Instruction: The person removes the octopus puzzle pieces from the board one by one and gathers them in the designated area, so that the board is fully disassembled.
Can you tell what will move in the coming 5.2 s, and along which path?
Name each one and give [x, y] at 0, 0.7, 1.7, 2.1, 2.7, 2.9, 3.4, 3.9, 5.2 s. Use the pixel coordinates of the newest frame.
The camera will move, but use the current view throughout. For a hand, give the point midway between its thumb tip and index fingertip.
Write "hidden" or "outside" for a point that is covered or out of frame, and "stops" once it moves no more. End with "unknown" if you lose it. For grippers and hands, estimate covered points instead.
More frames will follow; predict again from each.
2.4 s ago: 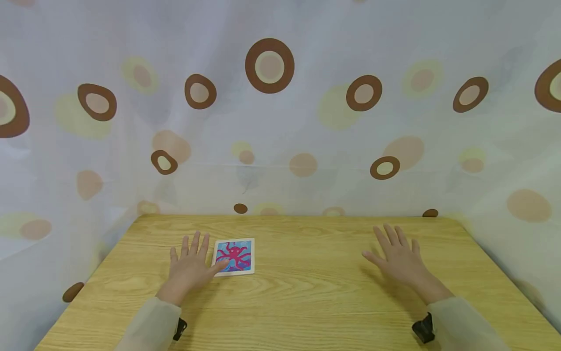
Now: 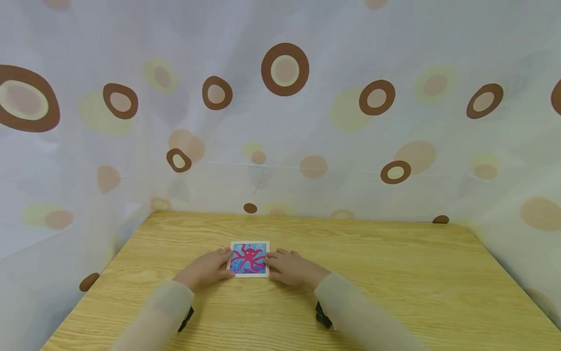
wooden octopus puzzle board: [250, 259] [297, 281] [311, 293] stops
blue corner puzzle piece with red tips: [238, 248] [238, 248] [238, 248] [238, 248] [238, 248] [238, 248] [238, 248] [238, 248] [295, 278]
left hand: [242, 258] [287, 281] unknown
right hand: [272, 263] [323, 288] [336, 296] [314, 278] [303, 275] stops

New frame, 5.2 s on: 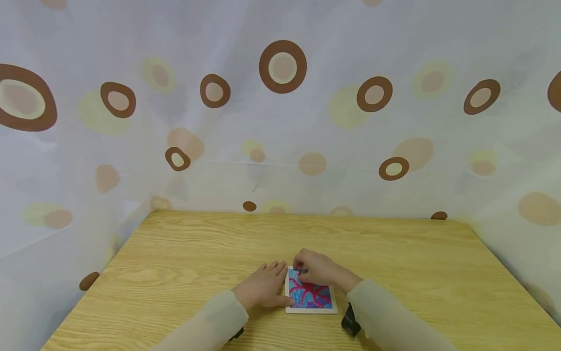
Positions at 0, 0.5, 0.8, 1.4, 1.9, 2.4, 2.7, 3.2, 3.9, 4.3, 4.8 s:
blue corner puzzle piece with red tips: [295, 275] [295, 273] [294, 274] [309, 268] [348, 262] [358, 264] stops
right hand: [303, 270] [303, 267] [303, 267] [317, 260] [355, 255] [364, 258] [364, 259] [336, 255] [309, 272] stops

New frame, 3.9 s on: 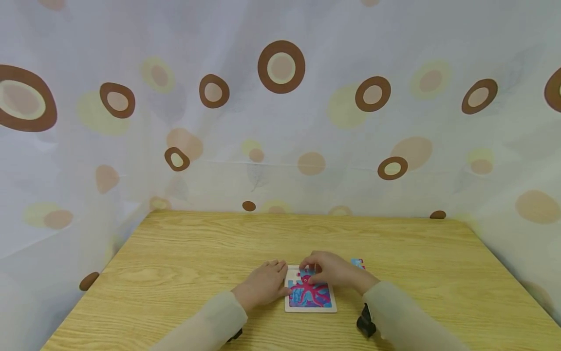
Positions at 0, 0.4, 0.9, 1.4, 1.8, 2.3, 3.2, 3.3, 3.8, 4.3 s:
blue edge puzzle piece with red arch: [307, 274] [307, 274] [308, 273] [307, 271] [307, 271] [307, 271] [339, 259] [348, 259] [382, 263] [394, 265]
right hand: [308, 272] [307, 274] [306, 274] [313, 265] [312, 267] [317, 266] [345, 249] [353, 250] [387, 254] [397, 257]

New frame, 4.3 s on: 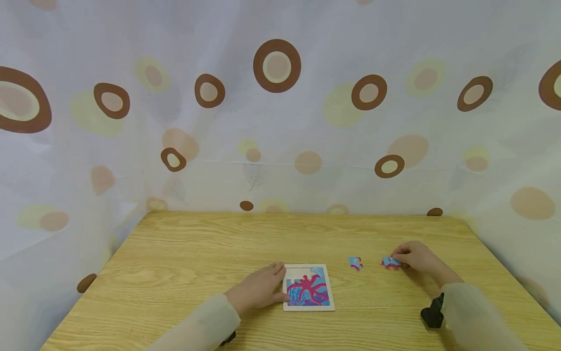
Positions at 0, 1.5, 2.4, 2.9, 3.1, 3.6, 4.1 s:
blue edge puzzle piece with red arch: [391, 262] hidden [404, 265] stops
blue corner puzzle piece with red curve: [317, 273] [317, 273] [320, 272] [318, 270] [318, 270] [338, 260] [395, 249]
right hand: [394, 255] [352, 247] [320, 274] [321, 265] [322, 264] [343, 251] [397, 237]

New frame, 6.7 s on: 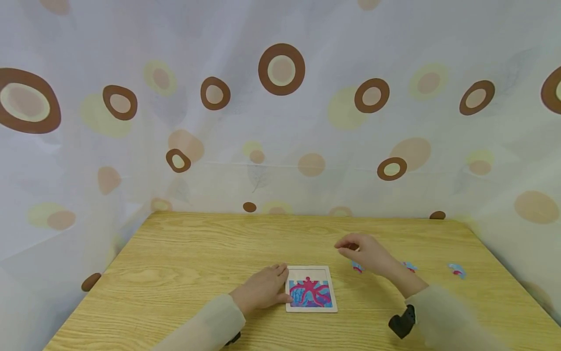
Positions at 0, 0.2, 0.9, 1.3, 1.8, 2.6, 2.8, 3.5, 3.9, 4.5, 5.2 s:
blue puzzle piece with tentacle stripe: [296, 288] [296, 288] [296, 287] [297, 286] [297, 285] [353, 287] [365, 297] [377, 314] stops
right hand: [341, 246] [321, 262] [305, 284] [305, 281] [306, 276] [359, 277] [370, 286] [380, 301] [379, 302] [356, 271] [316, 280]

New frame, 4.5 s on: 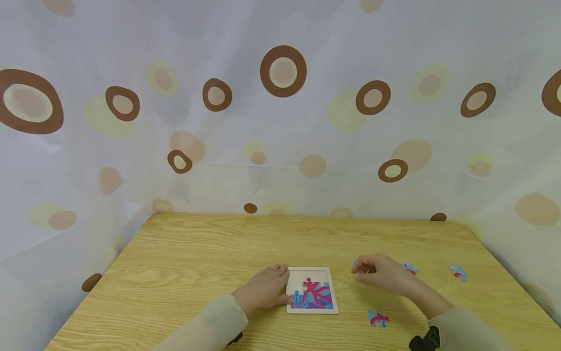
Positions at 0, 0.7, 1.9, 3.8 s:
red octopus body puzzle piece: [311, 288] [310, 287] [312, 285] [417, 306]
right hand: [356, 272] [317, 281] [317, 274] [419, 291]

